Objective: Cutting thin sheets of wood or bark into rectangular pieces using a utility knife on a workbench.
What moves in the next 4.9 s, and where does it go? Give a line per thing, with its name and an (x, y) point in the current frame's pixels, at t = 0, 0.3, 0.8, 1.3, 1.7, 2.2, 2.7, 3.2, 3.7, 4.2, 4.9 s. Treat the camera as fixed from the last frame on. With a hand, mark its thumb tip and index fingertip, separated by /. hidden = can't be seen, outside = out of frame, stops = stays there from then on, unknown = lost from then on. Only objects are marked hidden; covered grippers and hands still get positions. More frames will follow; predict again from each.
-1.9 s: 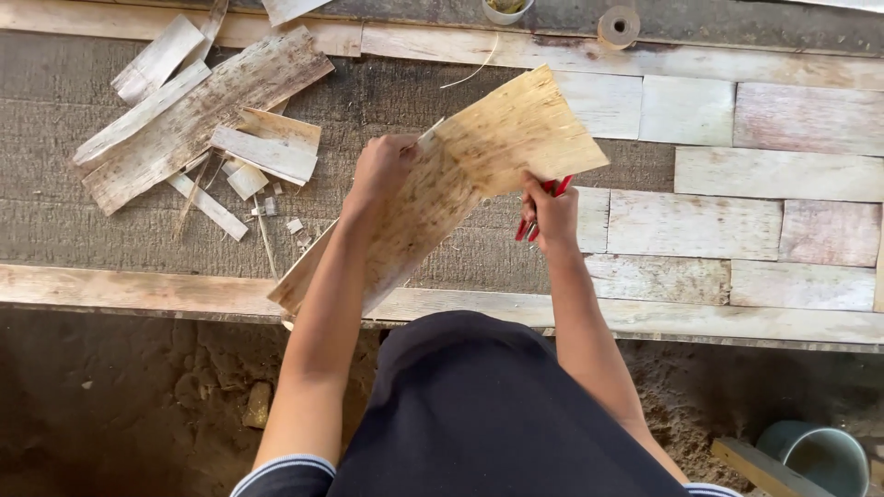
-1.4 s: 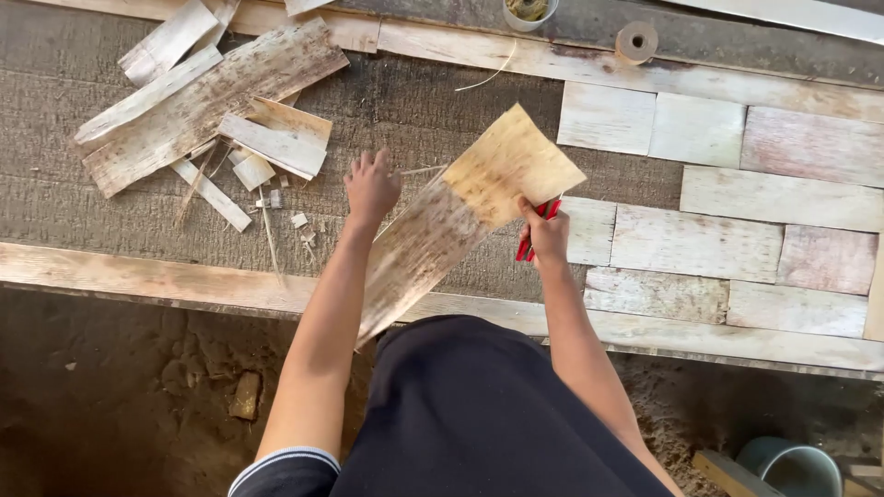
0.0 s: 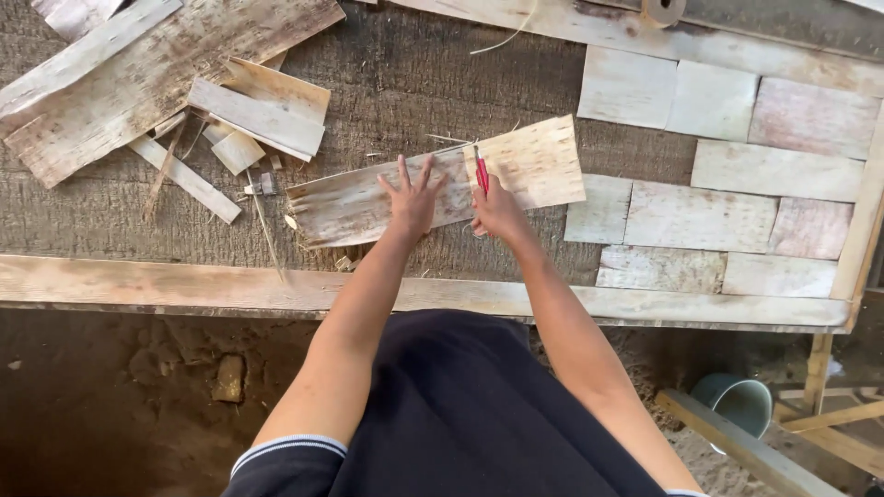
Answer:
red utility knife: (481, 179) (468, 169) (461, 170) (463, 176) (466, 183) (470, 204) (477, 224) (479, 234) (488, 253) (516, 244) (519, 251)
left hand: (414, 228)/(443, 179) (412, 219)/(444, 178) (416, 211)/(445, 177) (420, 212)/(445, 176) (417, 209)/(446, 175) (414, 203)/(448, 170) (412, 211)/(448, 170) (418, 223)/(444, 176) (414, 216)/(445, 173) (419, 242)/(442, 175) (431, 140)/(418, 165)
right hand: (473, 192)/(477, 191) (463, 184)/(466, 153) (458, 181)/(457, 155) (461, 189)/(460, 163) (465, 197)/(463, 171) (465, 215)/(472, 184) (474, 237)/(478, 207) (476, 250)/(475, 221) (484, 264)/(492, 238) (528, 201)/(528, 217) (550, 218)/(553, 226)

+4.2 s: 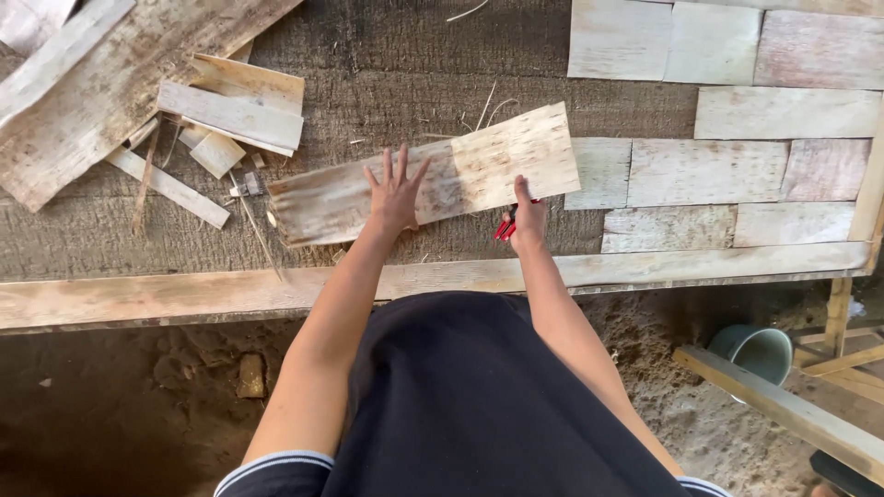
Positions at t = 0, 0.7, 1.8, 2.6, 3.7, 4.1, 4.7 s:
long thin bark sheet: (434, 179) (421, 184) (433, 176) (415, 174) (406, 161) stops
red utility knife: (511, 222) (514, 230) (517, 219) (511, 186) (439, 146) stops
left hand: (412, 230)/(428, 159) (408, 125)/(399, 152) (431, 147)/(415, 147) (425, 216)/(420, 161) (393, 196)/(419, 146) (391, 191)/(417, 144) (393, 198)/(420, 148)
right hand: (519, 176)/(521, 192) (543, 192)/(547, 200) (534, 181)/(536, 191) (487, 159)/(502, 158) (437, 166)/(445, 165) (435, 162)/(444, 160) (430, 167)/(441, 164)

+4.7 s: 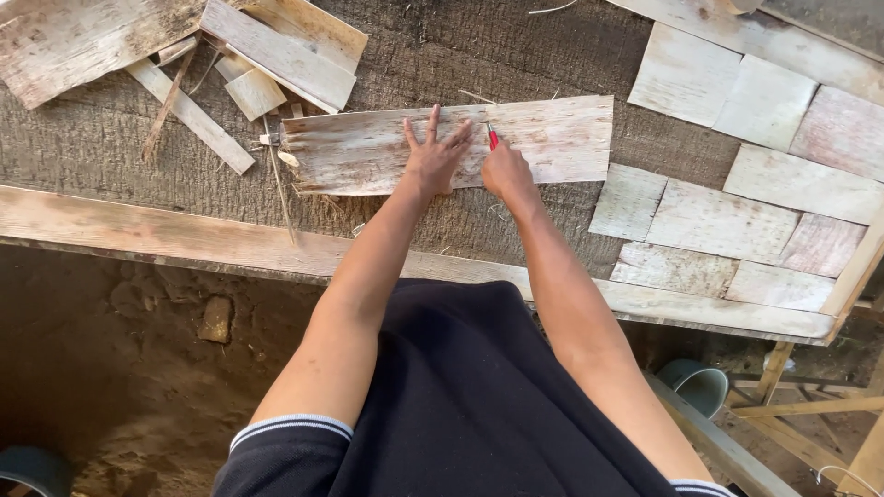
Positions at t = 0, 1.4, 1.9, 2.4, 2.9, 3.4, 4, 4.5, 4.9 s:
long thin bark sheet: (456, 146) (458, 148) (459, 148) (460, 147) (463, 149) (460, 169) (470, 179) (488, 185) (482, 162)
red utility knife: (493, 141) (496, 170) (496, 188) (498, 200) (537, 238) (562, 203) (552, 227) (545, 254) (578, 221)
left hand: (432, 184)/(472, 139) (446, 195)/(473, 140) (449, 196)/(474, 141) (449, 196)/(474, 142) (451, 152)/(460, 114) (456, 139)/(455, 130) (514, 127)/(494, 126) (521, 135)/(514, 128) (489, 124)/(474, 115)
right hand: (485, 165)/(493, 163) (488, 192)/(493, 189) (490, 209)/(497, 202) (491, 219)/(496, 216) (521, 228)/(521, 226) (548, 179)/(546, 198) (564, 190)/(554, 200) (555, 197)/(536, 206) (571, 194)/(571, 209)

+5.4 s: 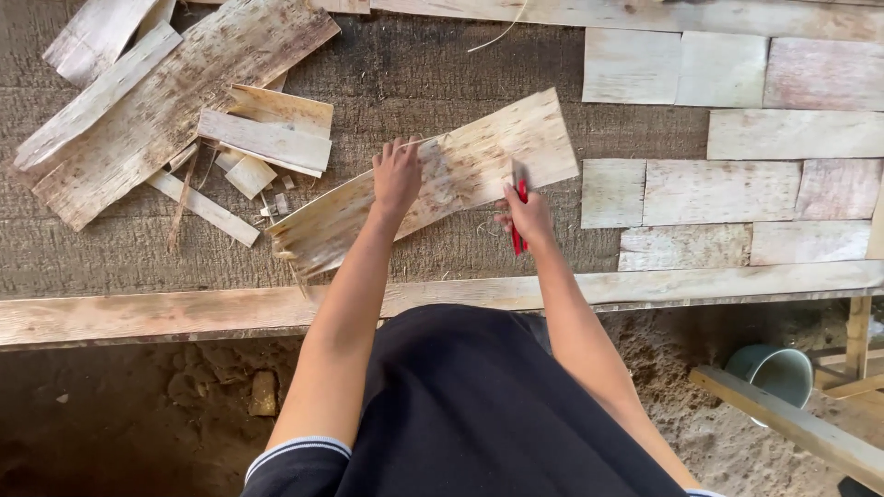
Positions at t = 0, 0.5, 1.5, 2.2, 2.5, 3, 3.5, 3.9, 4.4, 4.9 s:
red utility knife: (519, 210) (460, 164) (449, 157) (445, 157) (447, 169) (451, 178) (455, 184) (458, 193) (464, 206) (471, 225)
left hand: (418, 166)/(416, 143) (431, 212)/(425, 158) (428, 215)/(424, 154) (430, 217)/(422, 156) (431, 217)/(421, 158) (423, 199)/(423, 155) (428, 197)/(423, 154) stops
right hand: (505, 186)/(505, 201) (455, 183)/(464, 182) (451, 174)/(456, 176) (446, 177)/(451, 174) (450, 190)/(451, 185) (454, 201)/(455, 197) (456, 206)/(457, 203) (460, 215)/(462, 208) (468, 225)/(467, 225) (474, 247)/(476, 242)

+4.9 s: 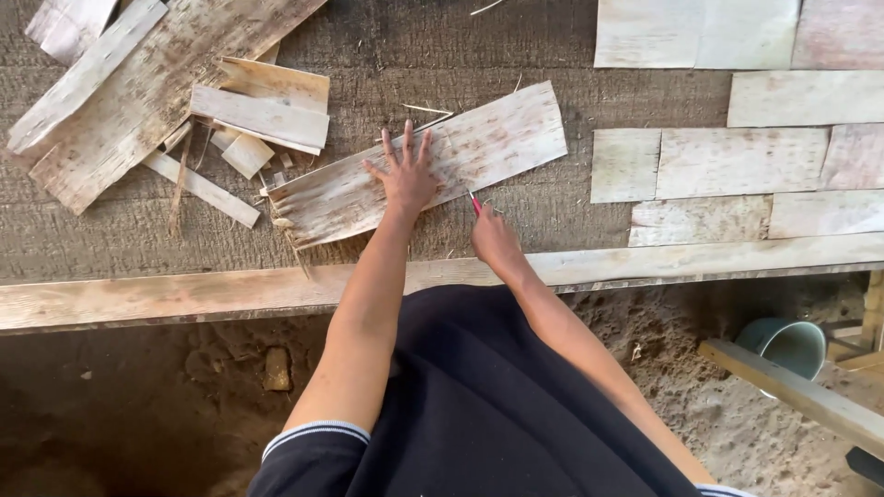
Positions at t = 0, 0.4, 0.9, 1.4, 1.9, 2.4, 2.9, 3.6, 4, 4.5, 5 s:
long thin bark sheet: (425, 164) (426, 167) (434, 180) (473, 169) (493, 180) (450, 215) (450, 222) (475, 166) (482, 174) (494, 202) (487, 198)
red utility knife: (477, 207) (483, 218) (522, 237) (553, 207) (578, 224) (562, 266) (538, 268) (589, 226) (547, 215) (568, 222) (567, 233)
left hand: (436, 181)/(426, 133) (433, 186)/(420, 135) (451, 176)/(434, 154) (466, 185)/(447, 148) (457, 182)/(437, 160) (436, 154)/(426, 156) (421, 137)/(420, 140) (402, 124)/(409, 104) (461, 192)/(449, 172) (476, 204)/(473, 184) (471, 192)/(465, 164)
right hand: (480, 229)/(482, 224) (478, 234)/(482, 234) (495, 229)/(505, 232) (535, 184)/(542, 190) (551, 201)/(567, 195) (527, 250)/(521, 237) (527, 236)/(513, 223) (552, 215)/(557, 199) (515, 206)/(523, 212) (533, 210)/(539, 204) (530, 228)/(527, 213)

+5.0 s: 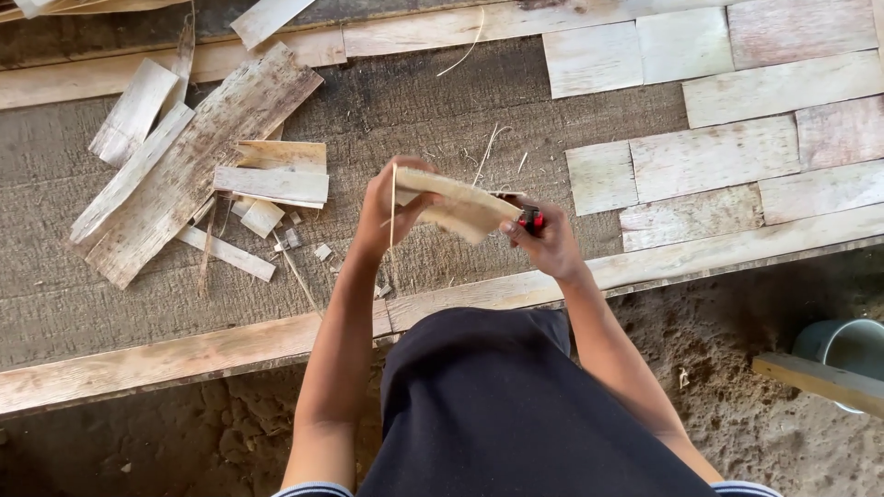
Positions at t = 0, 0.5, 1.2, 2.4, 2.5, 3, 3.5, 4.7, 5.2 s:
long thin bark sheet: (456, 202) (450, 202) (381, 221) (381, 233) (383, 235) (380, 250) (374, 266) (396, 225) (446, 190)
red utility knife: (532, 220) (539, 203) (500, 235) (501, 229) (501, 230) (502, 223) (505, 231) (503, 226) (523, 218)
left hand: (442, 200)/(432, 175) (427, 187)/(422, 164) (394, 153)/(381, 185) (408, 167)/(395, 196) (412, 172)/(397, 198) (404, 179)/(395, 208) (411, 196)/(402, 222) (387, 163)/(384, 188) (410, 173)/(386, 148)
right hand: (497, 220)/(494, 209) (521, 203)/(526, 225) (476, 245)/(486, 234) (476, 244)/(485, 224) (476, 244)/(485, 223) (479, 229)/(488, 216) (486, 243)/(493, 229) (462, 237)/(483, 235) (493, 204)/(512, 224)

